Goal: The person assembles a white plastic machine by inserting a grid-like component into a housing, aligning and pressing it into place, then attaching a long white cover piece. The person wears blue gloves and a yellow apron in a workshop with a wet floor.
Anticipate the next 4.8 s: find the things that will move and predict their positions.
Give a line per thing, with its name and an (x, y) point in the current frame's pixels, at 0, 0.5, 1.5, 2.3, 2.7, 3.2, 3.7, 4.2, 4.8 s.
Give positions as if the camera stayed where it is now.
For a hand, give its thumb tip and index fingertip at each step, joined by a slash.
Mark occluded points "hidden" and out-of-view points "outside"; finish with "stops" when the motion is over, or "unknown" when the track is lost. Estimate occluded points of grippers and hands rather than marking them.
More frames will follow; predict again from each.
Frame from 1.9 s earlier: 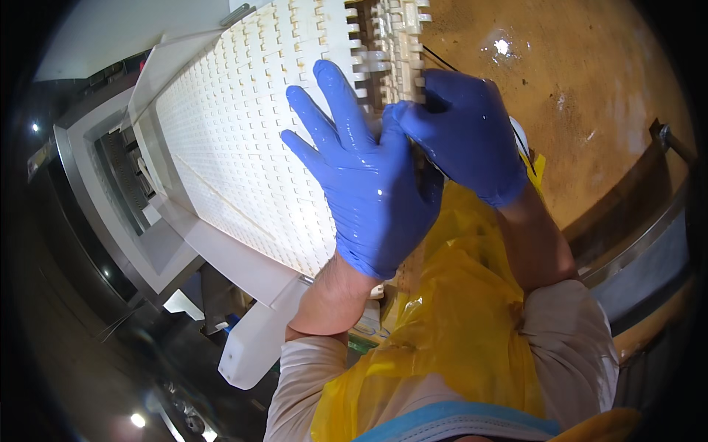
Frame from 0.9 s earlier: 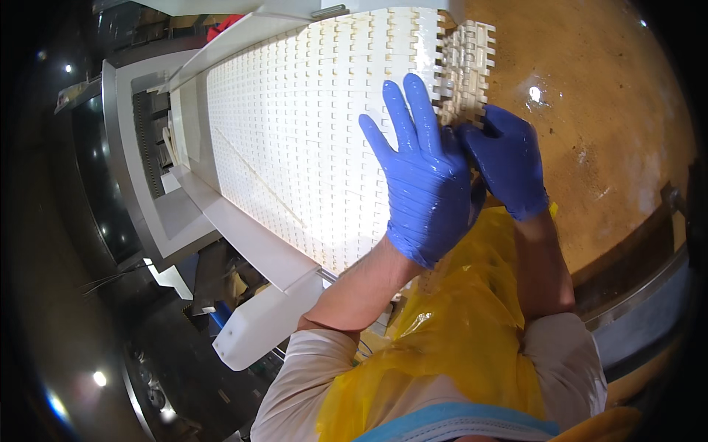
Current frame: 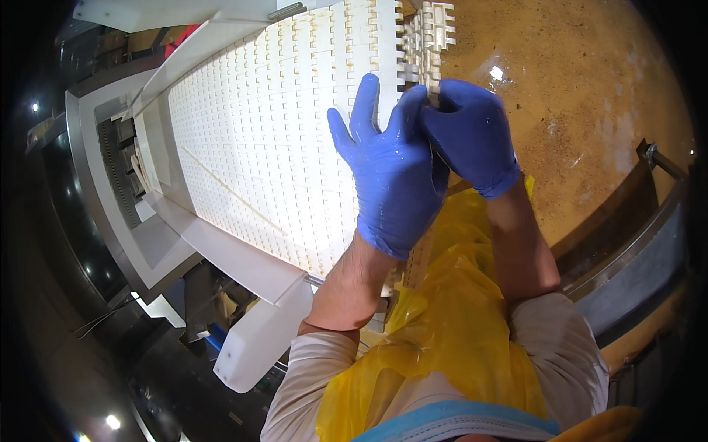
white plastic modular conveyor belt: (297, 138) (294, 138) (289, 129) (294, 115) (294, 122) (285, 131) (291, 131) (293, 126) (307, 120)
left hand: (432, 151)/(432, 124) (434, 154)/(434, 118) (422, 154)/(432, 115) (403, 147)/(400, 75) (403, 147)/(404, 83) (392, 139)/(366, 80) (411, 130)/(366, 67) (415, 127)/(376, 67) (379, 138)/(409, 73)
right hand: (418, 108)/(428, 108) (429, 110)/(435, 101) (421, 111)/(407, 77) (397, 116)/(412, 55) (386, 108)/(415, 48) (397, 115)/(417, 50) (400, 108)/(421, 48) (398, 96)/(420, 44) (419, 65)/(406, 40)

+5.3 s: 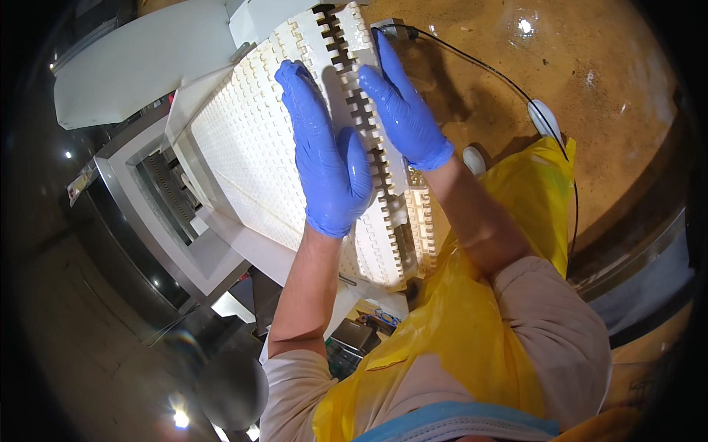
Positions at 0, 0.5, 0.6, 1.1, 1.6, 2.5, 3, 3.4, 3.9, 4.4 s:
white plastic modular conveyor belt: (277, 149) (269, 173) (276, 172) (266, 156) (281, 121) (315, 111) (316, 114) (304, 128) (387, 86) (379, 83)
left hand: (341, 136)/(292, 73) (354, 125)/(293, 70) (361, 122)/(314, 64) (381, 203)/(326, 127) (385, 192)/(354, 121) (376, 189)/(342, 117) (382, 190)/(341, 120) (391, 193)/(322, 123) (381, 225)/(303, 167) (382, 251)/(312, 194)
right hand: (357, 76)/(373, 37) (355, 98)/(353, 46) (353, 92)/(348, 44) (329, 115)/(350, 40) (371, 60)/(356, 45) (371, 73)/(353, 75) (374, 116)/(379, 112) (415, 99)/(416, 95) (435, 76)/(439, 70) (440, 75)/(441, 78)

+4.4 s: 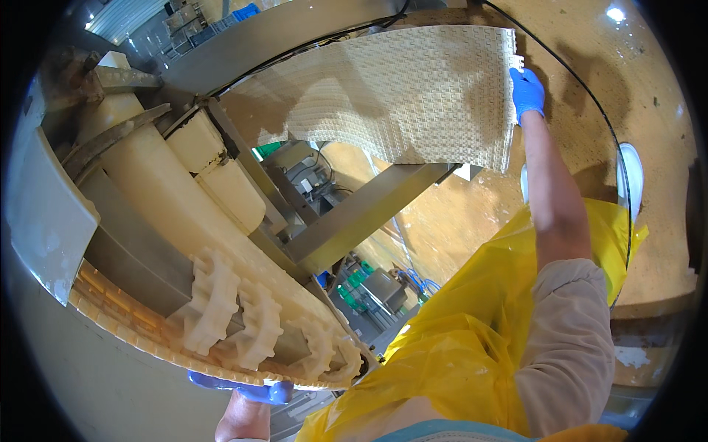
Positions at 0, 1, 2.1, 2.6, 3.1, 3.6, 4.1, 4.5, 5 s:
white plastic modular conveyor belt: (387, 99) (389, 94) (244, 240) (209, 277) (203, 276) (194, 274) (196, 296) (204, 286) (202, 251)
left hand: (300, 378)/(214, 356) (295, 385)/(213, 367) (293, 347)/(221, 322) (298, 346)/(221, 315) (295, 340)/(212, 313) (304, 352)/(224, 311) (301, 349)/(216, 316) (294, 348)/(205, 319) (297, 347)/(209, 321)
right hand: (508, 67)/(510, 70) (511, 58)/(508, 67) (374, 227)/(365, 216) (286, 302)/(299, 265) (303, 326)/(308, 293) (315, 344)/(307, 328) (307, 357)/(294, 346) (312, 308)/(311, 284) (336, 249)/(333, 232)

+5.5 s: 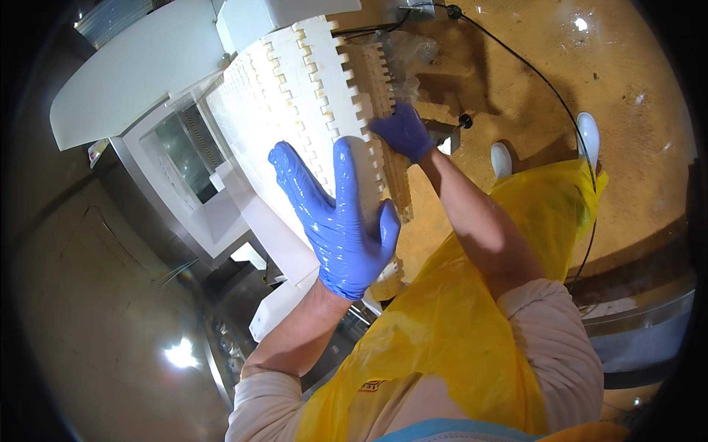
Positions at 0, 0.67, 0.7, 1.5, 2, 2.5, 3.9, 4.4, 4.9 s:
white plastic modular conveyor belt: (293, 127) (281, 143) (281, 145) (296, 139) (303, 132) (321, 130) (293, 136) (267, 157) (282, 178)
left hand: (374, 203)/(338, 139) (374, 216)/(388, 171) (374, 216)/(390, 171) (378, 217)/(405, 159) (377, 208)/(391, 147) (380, 199)/(390, 157) (384, 201)/(381, 152) (369, 201)/(327, 138) (367, 200)/(325, 134)
right hand: (369, 121)/(371, 111) (363, 139)/(356, 133) (365, 136)/(358, 131) (382, 126)/(379, 119) (386, 149)/(382, 135) (379, 152)/(381, 137) (399, 147)/(397, 136) (417, 183)/(419, 169) (407, 176)/(408, 157)

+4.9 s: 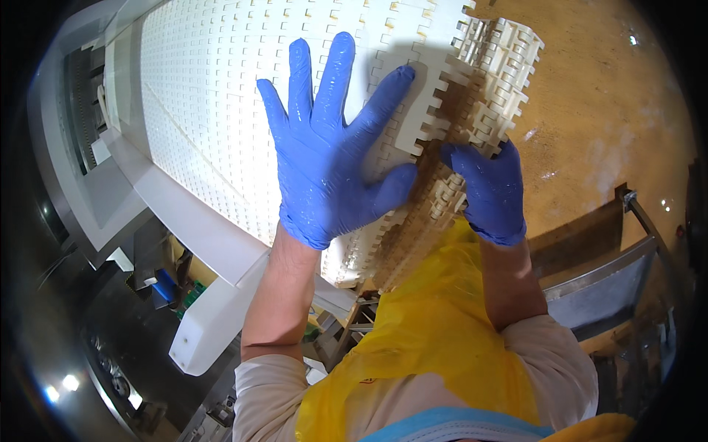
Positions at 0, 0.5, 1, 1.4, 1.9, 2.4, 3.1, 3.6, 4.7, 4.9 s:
white plastic modular conveyor belt: (271, 116) (278, 115) (276, 116) (270, 105) (265, 108) (263, 96) (268, 95) (274, 79) (274, 73) (265, 83)
left hand: (393, 162)/(398, 72) (399, 162)/(396, 68) (443, 186)/(406, 62) (430, 171)/(409, 66) (422, 170)/(416, 69) (427, 168)/(412, 74) (430, 187)/(389, 70) (439, 188)/(386, 66) (436, 181)/(371, 64) (435, 191)/(385, 61)
right hand: (447, 144)/(446, 128) (437, 132)/(433, 111) (434, 133)/(431, 120) (436, 119)/(435, 119) (428, 118)/(435, 120) (431, 117)/(431, 111) (438, 135)/(437, 129) (456, 146)/(452, 140) (453, 129)/(453, 137) (441, 123)/(449, 132)

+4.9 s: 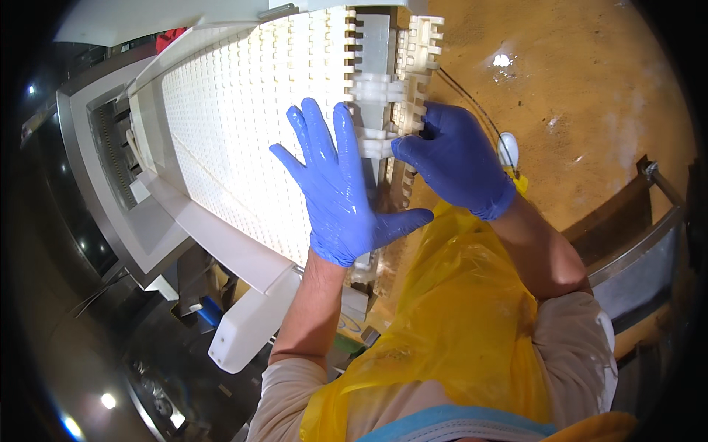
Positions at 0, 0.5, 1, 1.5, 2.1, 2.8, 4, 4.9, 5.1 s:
white plastic modular conveyor belt: (260, 138) (258, 148) (261, 154) (262, 157) (269, 154) (264, 150) (260, 163) (247, 174) (235, 164)
left hand: (414, 200)/(339, 105) (407, 189)/(389, 165) (397, 177)/(382, 167) (398, 177)/(383, 170) (399, 179)/(390, 168) (392, 178)/(378, 177) (339, 157)/(316, 125) (332, 168)/(310, 148) (307, 161)/(295, 161)
right hand: (401, 142)/(414, 147) (396, 132)/(414, 136) (388, 125)/(415, 121) (387, 96)/(419, 74) (390, 82)/(430, 68) (428, 92)/(408, 85) (359, 149)/(362, 124) (359, 150)/(361, 119) (358, 144)/(369, 111)

